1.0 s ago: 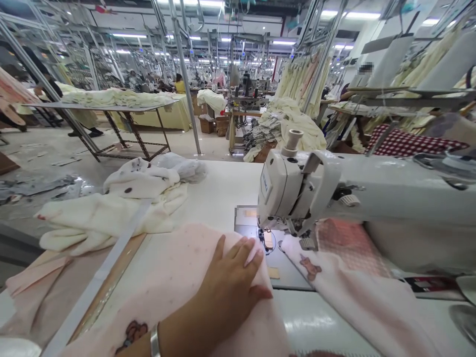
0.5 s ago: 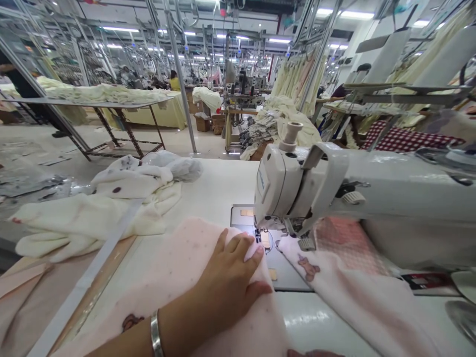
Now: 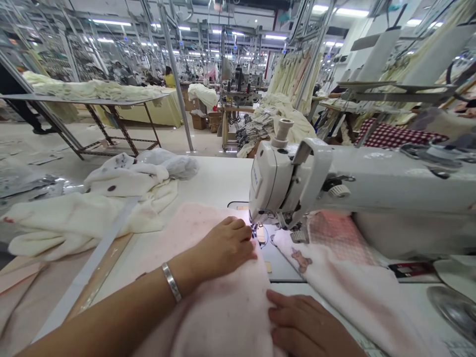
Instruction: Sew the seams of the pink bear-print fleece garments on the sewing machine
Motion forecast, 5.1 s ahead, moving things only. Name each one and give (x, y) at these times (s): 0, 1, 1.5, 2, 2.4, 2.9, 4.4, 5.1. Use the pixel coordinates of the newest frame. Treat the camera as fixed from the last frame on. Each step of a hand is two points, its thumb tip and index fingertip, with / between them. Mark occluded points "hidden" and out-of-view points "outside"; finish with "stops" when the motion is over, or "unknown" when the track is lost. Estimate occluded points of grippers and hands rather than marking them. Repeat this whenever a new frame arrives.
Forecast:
pink bear-print fleece garment: (201, 293) (182, 314) (180, 317) (180, 270) (179, 257) (172, 259) hidden outside
left hand: (259, 254)/(252, 252) outside outside (266, 312)/(261, 291) (255, 275)/(252, 276) (253, 250)/(254, 249) unknown

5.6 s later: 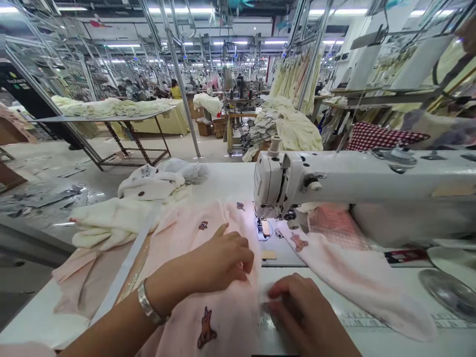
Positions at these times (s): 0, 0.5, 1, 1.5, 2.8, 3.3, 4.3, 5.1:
pink bear-print fleece garment: (205, 288) (203, 301) (205, 293) (196, 283) (204, 284) (210, 283) (203, 251) (197, 263)
left hand: (242, 269)/(244, 281) (248, 264)/(246, 276) (258, 263)/(252, 264) (236, 287)/(239, 298) (250, 255)/(250, 256) (251, 253)/(250, 256) (260, 251)/(264, 237) (240, 261)/(241, 264)
right hand: (275, 301)/(274, 299) (255, 335)/(258, 310) (288, 313)/(273, 290) (262, 284)/(248, 277) (267, 311)/(255, 311) (271, 315)/(264, 319) (268, 270)/(259, 272) (258, 260)/(238, 247)

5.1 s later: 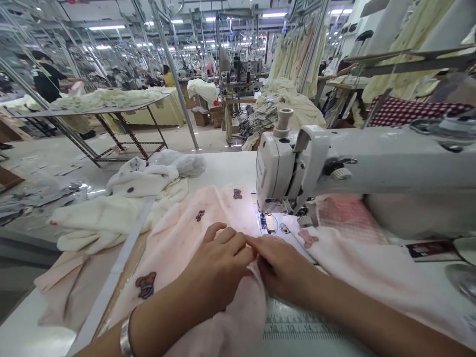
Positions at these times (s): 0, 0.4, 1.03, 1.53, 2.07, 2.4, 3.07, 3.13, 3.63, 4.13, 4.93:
pink bear-print fleece garment: (193, 268) (189, 282) (199, 315) outside hidden outside (204, 287) (205, 288) (198, 287) (204, 298) (207, 298)
left hand: (243, 263)/(244, 267) (249, 295)/(234, 296) (199, 267)/(219, 251) (159, 293)/(158, 301) unknown
right hand: (263, 261)/(240, 247) (253, 269)/(252, 273) (282, 311)/(266, 323) (254, 322)/(262, 312) unknown

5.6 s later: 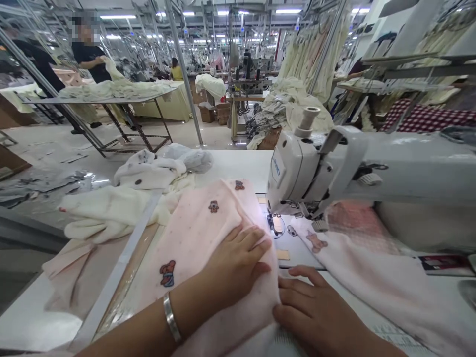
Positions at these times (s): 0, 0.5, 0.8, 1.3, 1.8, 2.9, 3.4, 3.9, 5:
pink bear-print fleece garment: (205, 268) (214, 252) (212, 245) (216, 238) (223, 243) (185, 267) (189, 258) stops
left hand: (264, 261)/(272, 244) (271, 247)/(275, 231) (268, 249)/(275, 250) (269, 221)/(262, 222) (262, 252)/(276, 243) (255, 250)/(253, 254) (264, 282)/(260, 288) (226, 275)/(255, 255) (264, 268)/(273, 265)
right hand: (290, 304)/(279, 320) (289, 285)/(279, 295) (290, 285)/(281, 293) (281, 246)/(272, 248) (171, 290)/(150, 298) (273, 279)/(276, 281) (276, 278)/(277, 268) (276, 249)/(285, 258) (292, 232)/(291, 236)

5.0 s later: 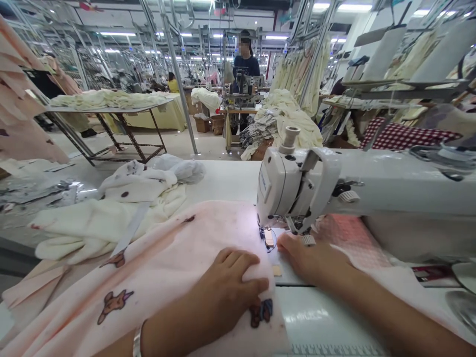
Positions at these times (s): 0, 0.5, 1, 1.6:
pink bear-print fleece garment: (171, 278) (179, 259) (178, 251) (194, 298)
left hand: (255, 288)/(264, 284) (252, 254)/(262, 253) (237, 255)/(249, 243) (252, 276)/(262, 256)

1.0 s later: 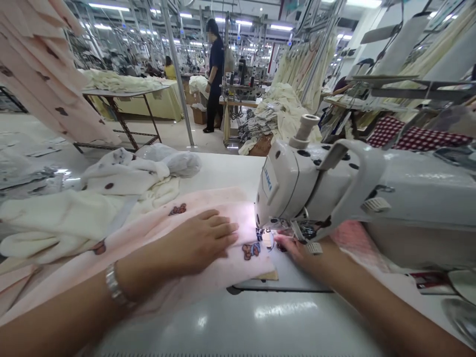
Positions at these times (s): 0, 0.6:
pink bear-print fleece garment: (167, 253) (183, 305)
left hand: (232, 258)/(245, 245) (248, 281)/(259, 260)
right hand: (277, 242)/(283, 241) (295, 241)/(288, 244)

